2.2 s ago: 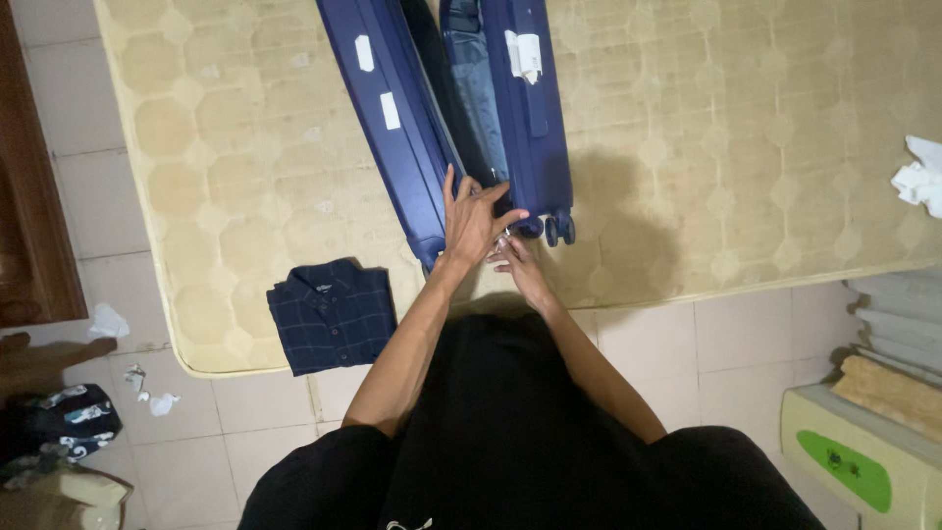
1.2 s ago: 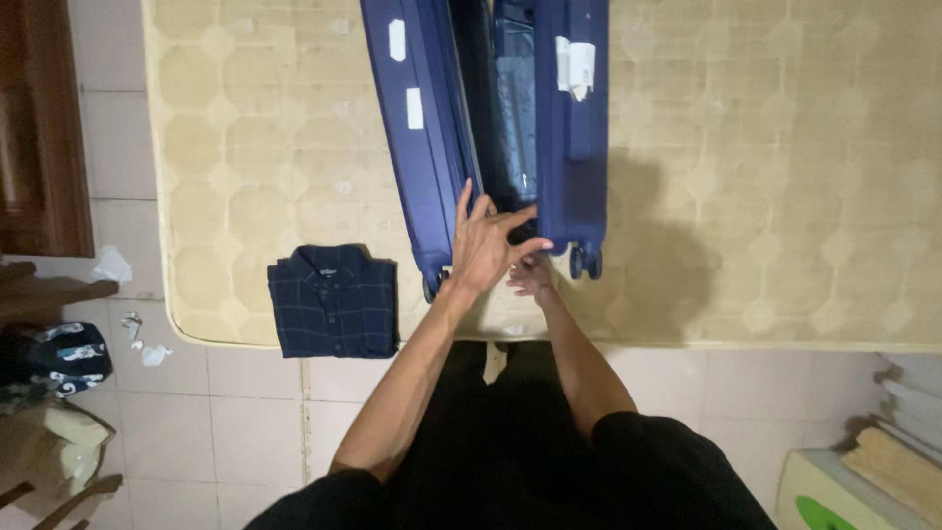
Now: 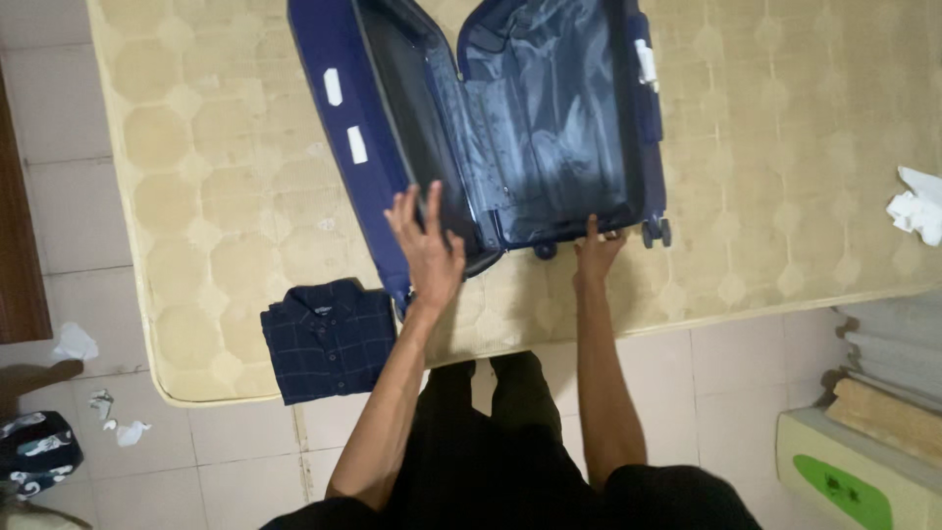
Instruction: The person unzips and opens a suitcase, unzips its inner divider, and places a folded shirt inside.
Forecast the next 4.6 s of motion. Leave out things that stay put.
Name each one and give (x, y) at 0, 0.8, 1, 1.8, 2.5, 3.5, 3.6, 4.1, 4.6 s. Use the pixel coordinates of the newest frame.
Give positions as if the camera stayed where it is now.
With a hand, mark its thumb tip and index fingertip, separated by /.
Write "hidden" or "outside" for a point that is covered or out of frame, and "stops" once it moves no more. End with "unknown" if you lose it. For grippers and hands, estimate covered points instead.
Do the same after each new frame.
blue hard-shell suitcase: (478, 132) (497, 167) (495, 176) (538, 188) (525, 198) (528, 200) (525, 198) (530, 205) (530, 205)
left hand: (447, 229)/(432, 184) (388, 303)/(359, 282) (416, 323)/(385, 306) (439, 317)/(410, 313) (391, 315)/(374, 304) (453, 355)/(442, 359) (427, 348)/(408, 345) (406, 210)/(407, 187) (411, 206)/(411, 189)
right hand: (590, 220)/(613, 220) (658, 192)/(664, 183) (660, 192)/(666, 186) (552, 334)/(570, 319) (564, 339)/(572, 317) (630, 286)/(656, 268) (599, 267)/(607, 256) (418, 203)/(418, 189) (420, 200)/(418, 200)

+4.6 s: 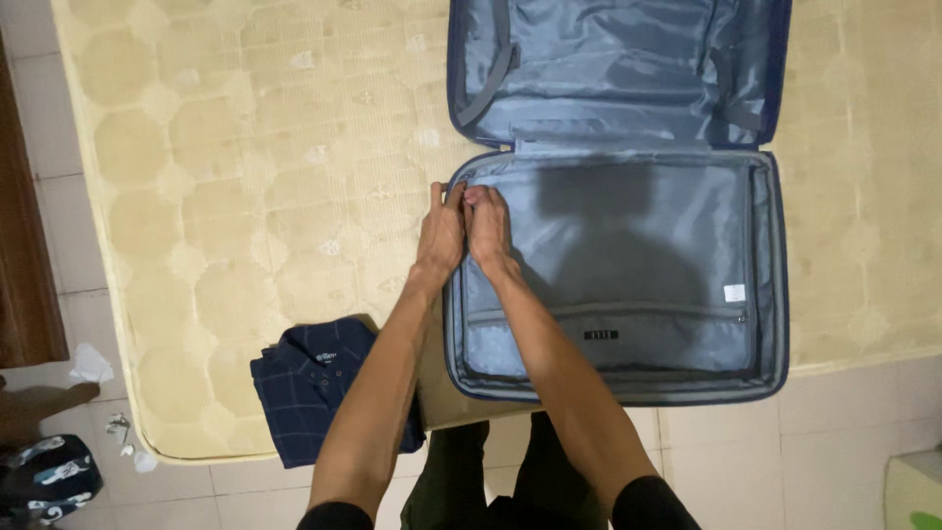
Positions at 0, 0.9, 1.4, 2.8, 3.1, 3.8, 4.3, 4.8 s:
left hand: (460, 206)/(461, 182) (451, 235)/(465, 201) (468, 360)/(473, 300) (467, 420)/(466, 414) (462, 420)/(469, 414) (498, 411)/(497, 402) (489, 424)/(489, 411) (485, 407)/(481, 397)
right hand: (472, 196)/(468, 194) (475, 310)/(476, 305) (483, 410)/(482, 404) (475, 423)/(485, 414) (509, 429)/(517, 414) (669, 440)/(679, 439) (741, 451)/(752, 441) (771, 452)/(764, 437)

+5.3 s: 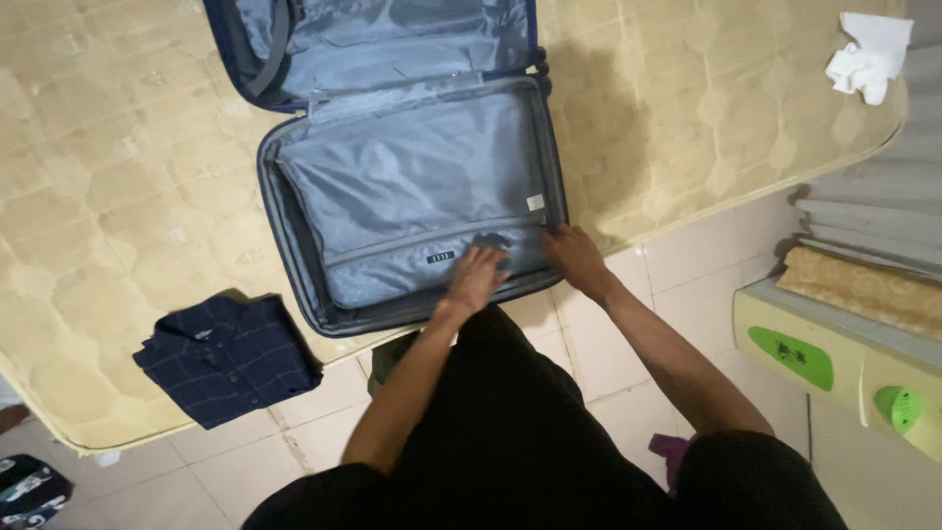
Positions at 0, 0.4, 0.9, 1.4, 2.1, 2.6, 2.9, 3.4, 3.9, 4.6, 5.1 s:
left hand: (508, 276)/(506, 252) (532, 273)/(533, 261) (529, 257)/(535, 253) (534, 269)/(531, 264) (522, 267)/(523, 255) (520, 245)/(519, 241) (519, 213)/(518, 208) (519, 218)/(516, 194) (501, 224)/(486, 192) (224, 97)/(242, 75) outside
right hand: (553, 251)/(548, 242) (559, 253)/(557, 246) (555, 254)/(557, 251) (559, 257)/(558, 249) (561, 223)/(552, 205) (549, 132)/(544, 121) (540, 84)/(535, 70) (522, 97)/(522, 84) (518, 216)/(511, 202) outside outside

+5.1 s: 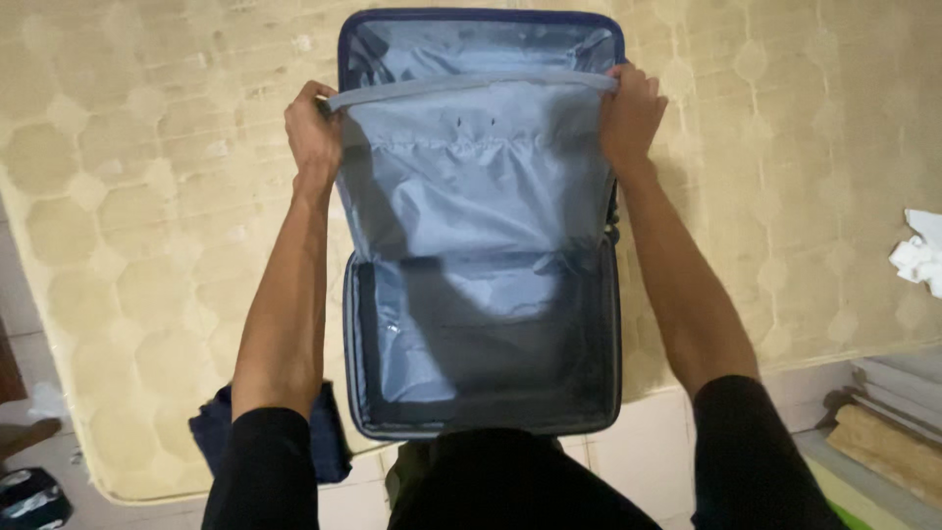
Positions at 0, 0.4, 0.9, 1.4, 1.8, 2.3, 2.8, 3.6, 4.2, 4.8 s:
folded navy checked shirt: (316, 437) (316, 437) (316, 437) (316, 437) (316, 437) (316, 437) (255, 458) (262, 500) (477, 384) (538, 323)
left hand: (339, 109)/(334, 100) (384, 176)/(380, 140) (471, 355)/(455, 303) (466, 377)/(436, 327) (437, 380)/(419, 345) (276, 448)/(268, 432) (207, 453)/(188, 448) (216, 497)/(223, 472) (421, 379)/(400, 354) (500, 298)/(490, 280)
right hand: (604, 94)/(608, 78) (542, 206)/(550, 178) (489, 330)/(508, 289) (496, 354)/(524, 313) (515, 366)/(538, 335) (349, 455)/(344, 450) (302, 444)/(334, 410) (316, 482)/(336, 439) (539, 371)/(562, 339) (594, 297)/(618, 280)

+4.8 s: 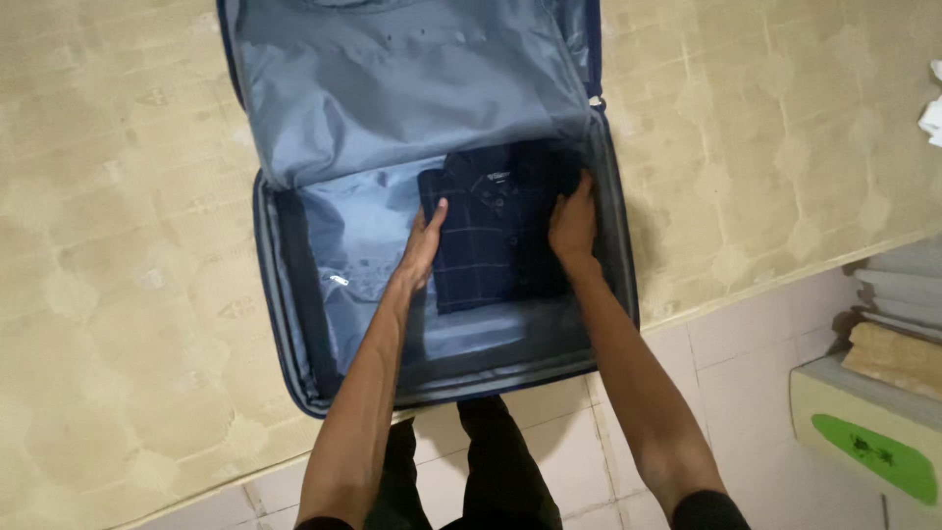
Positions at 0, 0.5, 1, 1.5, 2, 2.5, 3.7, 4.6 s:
folded navy checked shirt: (497, 228) (487, 221) (494, 226) (490, 218) (488, 220) (477, 221) stops
left hand: (446, 201)/(435, 191) (438, 201)/(414, 176) (448, 204)/(444, 191) (437, 173)/(426, 168) (440, 178)/(417, 168) (424, 172)/(397, 161) (373, 248)/(345, 217) (424, 214)/(401, 199)
right hand: (562, 191)/(586, 164) (551, 184)/(573, 145) (558, 206)/(579, 165) (554, 181)/(574, 150) (513, 201)/(544, 165) (506, 192)/(538, 157) (520, 196)/(560, 165) (522, 202)/(535, 181)

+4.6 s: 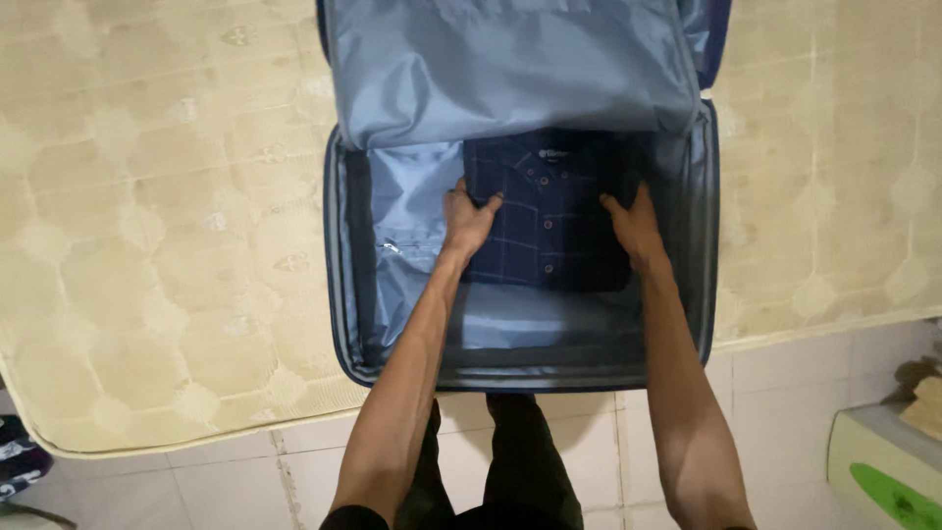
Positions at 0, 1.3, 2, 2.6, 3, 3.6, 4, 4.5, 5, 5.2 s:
folded navy checked shirt: (549, 212) (456, 208) (451, 228) stops
left hand: (500, 194)/(477, 175) (375, 191)/(346, 147) (415, 343)/(432, 323) (439, 374)/(446, 331) (437, 371)/(447, 313) (434, 243)/(419, 206) (426, 208)/(402, 180) (420, 197)/(396, 164) (435, 218)/(416, 181) (425, 226)/(409, 190)
right hand: (606, 198)/(623, 176) (490, 190)/(515, 169) (505, 358)/(504, 340) (586, 304)/(598, 292) (556, 265)/(584, 227) (456, 239)/(476, 198) (442, 201)/(462, 161) (460, 190)/(483, 155) (451, 219)/(478, 182) (462, 232)/(490, 197)

